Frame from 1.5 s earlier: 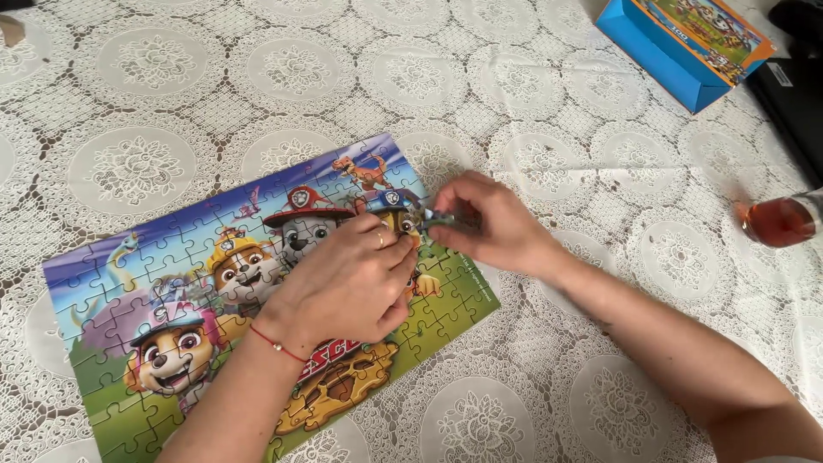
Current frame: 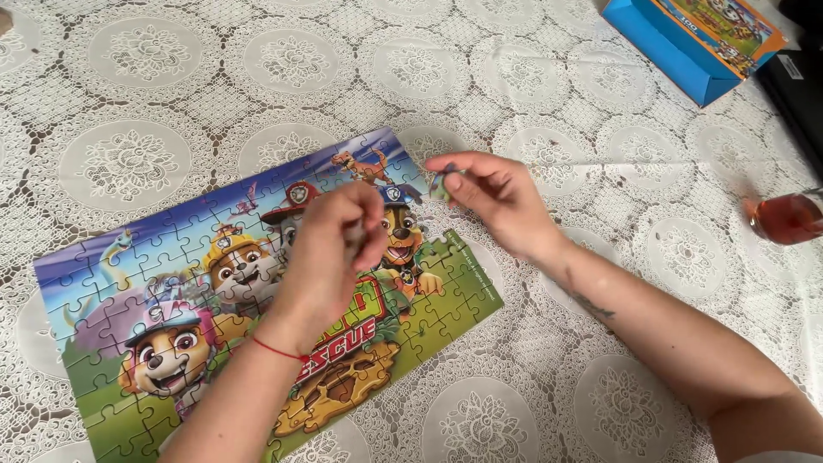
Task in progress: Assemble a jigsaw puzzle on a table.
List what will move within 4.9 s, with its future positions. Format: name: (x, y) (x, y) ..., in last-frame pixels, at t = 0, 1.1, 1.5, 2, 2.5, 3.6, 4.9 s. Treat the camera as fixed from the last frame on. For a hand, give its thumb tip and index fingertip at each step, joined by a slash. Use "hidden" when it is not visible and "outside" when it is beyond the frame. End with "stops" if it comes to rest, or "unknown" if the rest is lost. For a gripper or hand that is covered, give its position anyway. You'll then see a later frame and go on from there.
light green jigsaw edge piece: (440, 190) (449, 202) (480, 207) (449, 229) (442, 241) stops
green patterned jigsaw piece: (354, 237) (420, 246) (419, 246) (416, 246) (417, 248) (419, 244) hidden
blue and green jigsaw piece: (449, 171) hidden hidden hidden hidden hidden (434, 219)
left hand: (356, 208)/(371, 215) (420, 289)/(400, 279) (405, 304)/(393, 300) (409, 269)/(398, 252) (417, 277)/(402, 251) (424, 298)/(409, 296) (426, 283)/(413, 259)
right hand: (452, 178)/(436, 167) (457, 208)/(469, 214) (479, 200)/(460, 216) (455, 222)/(437, 218) (447, 228)/(442, 222) (462, 203)/(417, 183) (443, 213)/(428, 203)

